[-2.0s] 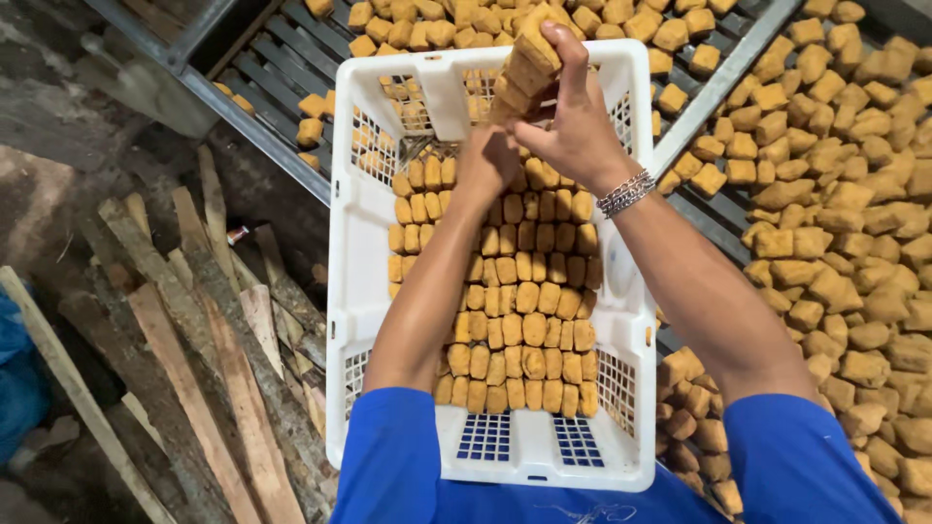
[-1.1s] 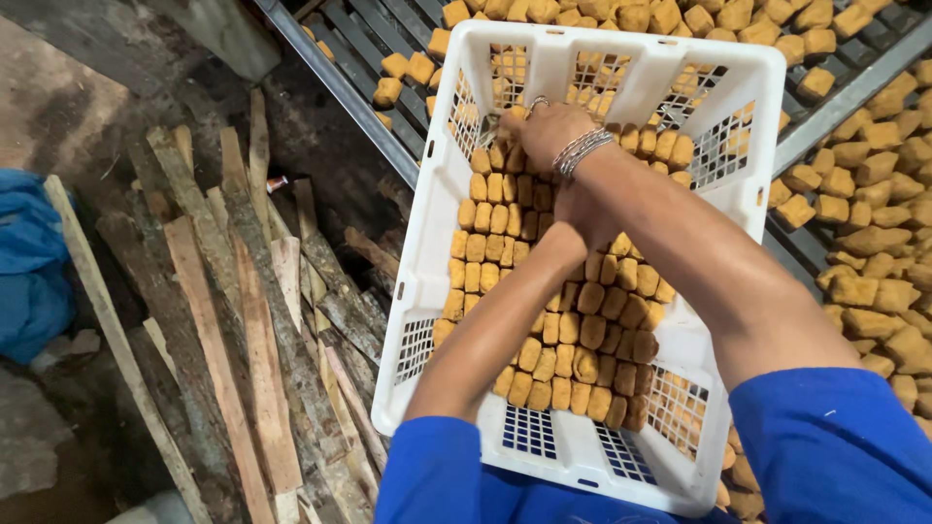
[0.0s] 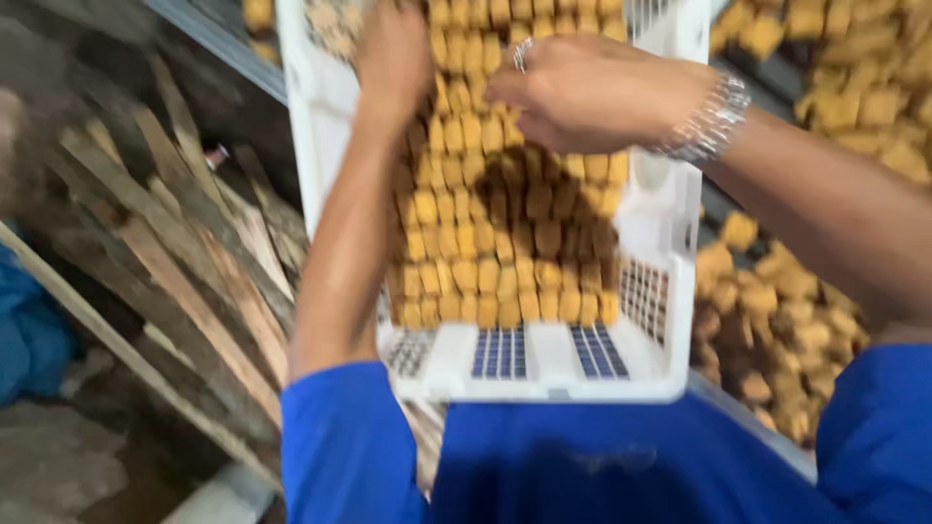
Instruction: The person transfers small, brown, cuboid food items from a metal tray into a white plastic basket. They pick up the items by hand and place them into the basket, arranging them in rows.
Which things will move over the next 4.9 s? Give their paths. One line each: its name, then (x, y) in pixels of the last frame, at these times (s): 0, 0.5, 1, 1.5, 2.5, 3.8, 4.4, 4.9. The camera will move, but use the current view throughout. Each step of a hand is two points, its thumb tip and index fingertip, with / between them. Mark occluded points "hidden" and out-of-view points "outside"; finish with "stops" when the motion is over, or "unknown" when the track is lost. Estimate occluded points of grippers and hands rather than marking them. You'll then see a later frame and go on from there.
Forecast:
white plastic basket: (498, 167) (498, 167) (511, 187) (524, 189) (390, 148) (409, 157) (419, 169) (418, 151)
bunch of fried tofu cubes: hidden hidden hidden hidden (565, 193) (717, 207) (683, 178) (717, 119)
left hand: (426, 57)/(420, 36) (559, 271)/(560, 257) (561, 185)/(575, 162) (610, 57)/outside (303, 151)/(275, 128) (316, 154)/(299, 138) (328, 158)/(302, 143) (325, 145)/(302, 132)
right hand: (541, 136)/(510, 121) (578, 396)/(539, 358) (581, 392)/(538, 361) (616, 430)/(587, 401) (588, 268)/(594, 258) (722, 227)/(737, 195) (676, 192)/(714, 165) (677, 144)/(730, 113)

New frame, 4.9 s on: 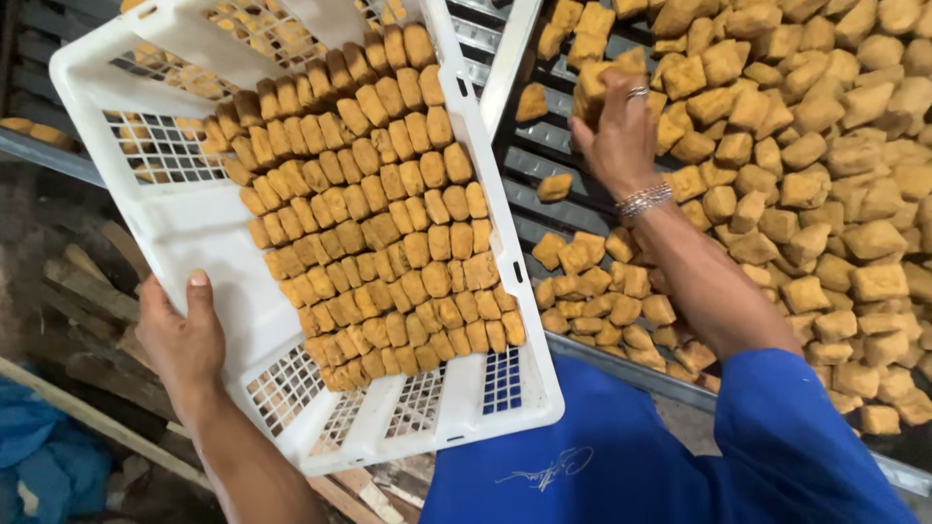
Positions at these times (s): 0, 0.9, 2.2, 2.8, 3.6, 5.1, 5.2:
white plastic basket: (320, 221) (355, 217) (358, 248) (351, 222) (339, 209) (342, 219) (344, 217)
bunch of fried tofu cubes: (604, 83) (569, 47) (469, 366) (508, 340) stops
bunch of fried tofu cubes: hidden hidden hidden hidden (694, 47) (577, 22) (582, 18)
left hand: (202, 277)/(181, 269) (197, 267)/(184, 257) (445, 399)/(443, 359) (450, 388)/(446, 351) (451, 373)/(441, 335) stops
right hand: (568, 127)/(601, 87) (537, 106)/(588, 56) (490, 367)/(494, 349) (525, 103)/(517, 87) (659, 68)/(699, 49) (588, 60)/outside (586, 53)/outside

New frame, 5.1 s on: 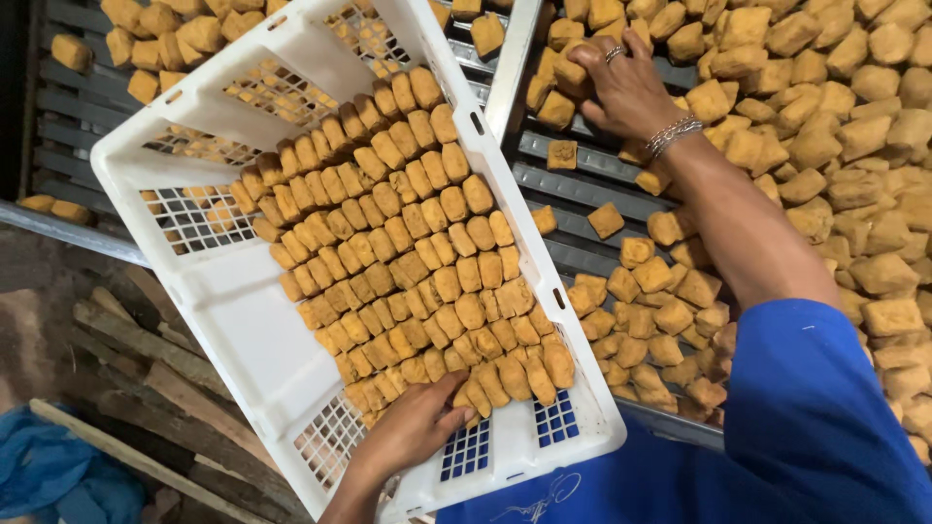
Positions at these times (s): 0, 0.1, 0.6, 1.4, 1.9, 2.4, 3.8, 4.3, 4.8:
white plastic basket: (361, 265) (363, 263) (358, 263) (357, 260) (369, 269) (376, 330) (371, 269) (397, 244) (374, 248)
bunch of fried tofu cubes: (574, 70) (578, 67) (532, 100) (593, 86) (660, 89) (545, 218) hidden hidden hidden
bunch of fried tofu cubes: hidden hidden hidden hidden hidden hidden hidden (575, 182) (752, 147)
left hand: (473, 410)/(462, 372) (473, 410)/(462, 371) (472, 410)/(460, 372) (473, 412)/(463, 373) (471, 412)/(457, 369) (334, 424)/(327, 380) (389, 416)/(379, 364) (275, 280)/(263, 262) (251, 282)/(247, 271)
right hand: (585, 103)/(577, 52) (583, 97)/(581, 44) (538, 135)/(543, 83) (592, 125)/(599, 79) (658, 125)/(683, 87) (526, 281)/(514, 207) (723, 13)/outside (574, 212)/(565, 182) (763, 159)/(770, 128)

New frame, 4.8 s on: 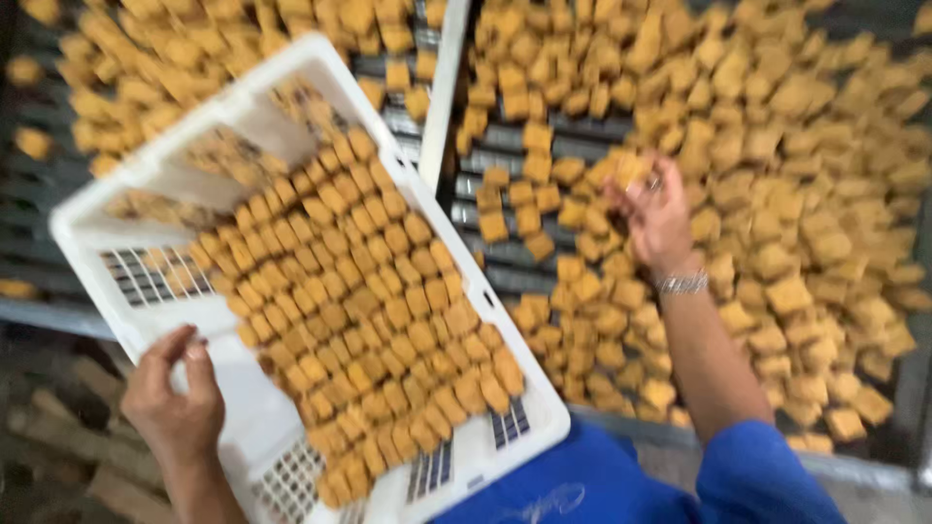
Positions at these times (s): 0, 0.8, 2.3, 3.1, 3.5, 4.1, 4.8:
white plastic basket: (313, 298) (307, 290) (310, 307) (301, 305) (310, 320) (320, 337) (320, 337)
bunch of fried tofu cubes: (626, 172) (566, 126) (504, 134) (580, 126) (554, 172) (466, 226) (437, 391)
left hand: (192, 345)/(187, 335) (193, 351)/(191, 342) (199, 347)/(193, 341) (198, 348)/(194, 339) (198, 350)/(194, 341) (250, 365)/(244, 339) (412, 420)/(408, 404)
right hand: (635, 180)/(637, 155) (551, 139)/(563, 118) (493, 173)/(502, 118) (557, 164)/(601, 115) (554, 200)/(559, 153) (477, 302)/(427, 273) (457, 377)/(442, 364)

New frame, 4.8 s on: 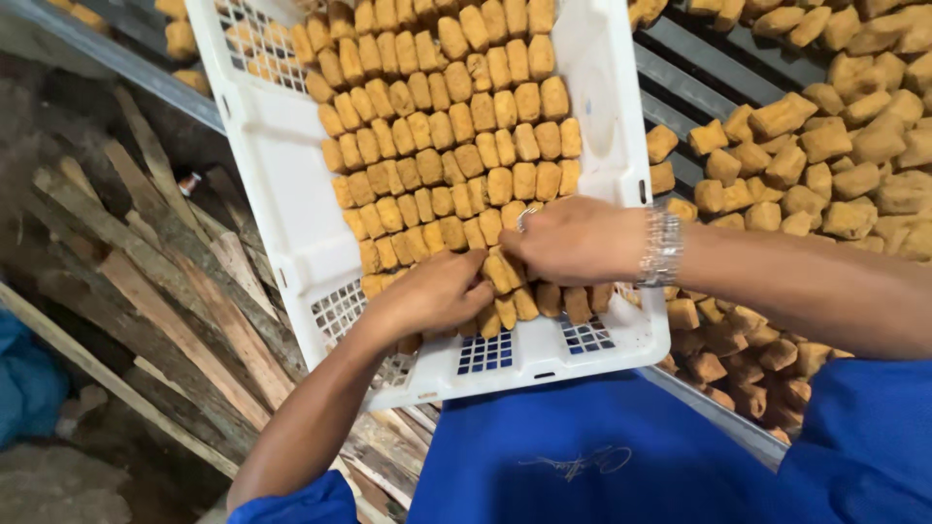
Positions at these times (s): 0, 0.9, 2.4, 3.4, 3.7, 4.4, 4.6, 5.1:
white plastic basket: (434, 163) (430, 130) (435, 121) (442, 139) (448, 157) (448, 157) (448, 157) (433, 108)
bunch of fried tofu cubes: (510, 268) (553, 250) (553, 250) (553, 250) (553, 250) hidden hidden hidden
bunch of fried tofu cubes: hidden hidden (657, 120) (634, 58) (672, 18) (395, 285) (403, 278) hidden
left hand: (487, 281)/(480, 268) (487, 287)/(476, 254) (494, 285)/(481, 252) (487, 271)/(476, 252) (492, 289)/(479, 274) (400, 247)/(368, 236) (424, 282)/(384, 268) (442, 313)/(407, 274)
right hand: (543, 258)/(529, 243) (734, 86)/(749, 59) (640, 152)/(658, 111) (622, 104)/(641, 57) (631, 69)/outside (394, 286)/(408, 282) (448, 264)/(446, 253) (441, 191)/(418, 176)

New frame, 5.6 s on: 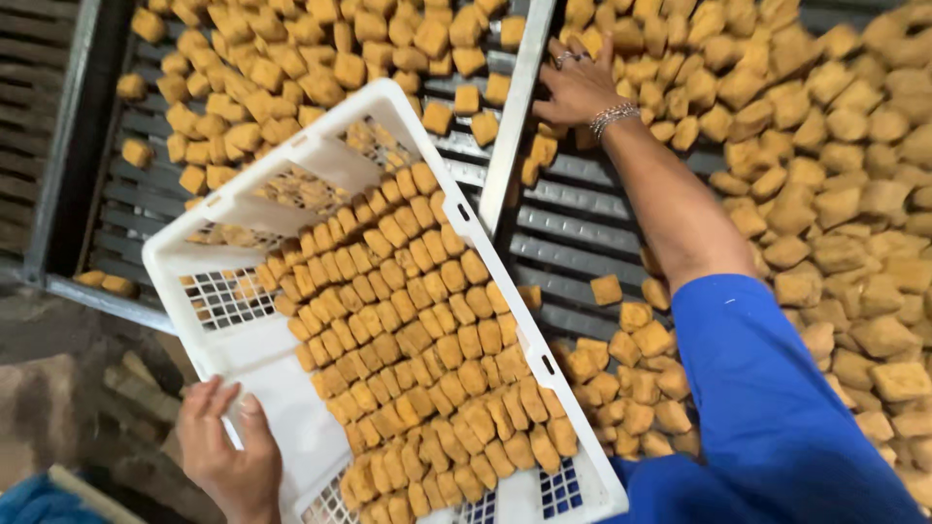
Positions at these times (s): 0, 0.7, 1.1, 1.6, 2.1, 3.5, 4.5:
white plastic basket: (386, 342) (386, 320) (376, 318) (379, 318) (370, 319) (368, 333) (367, 345)
bunch of fried tofu cubes: hidden hidden (672, 148) (642, 143) (642, 165) (606, 172) (576, 207)
left hand: (248, 402)/(235, 391) (227, 386)/(223, 377) (230, 388)/(227, 376) (232, 388)/(231, 376) (228, 395)/(228, 383) (232, 391)/(231, 381) (235, 390)/(234, 381)
right hand: (534, 109)/(537, 71) (512, 220)/(512, 198) (658, 166)/(673, 130) (633, 159)/(653, 132) (640, 182)/(650, 157) (607, 194)/(610, 161) (588, 243)/(574, 205)

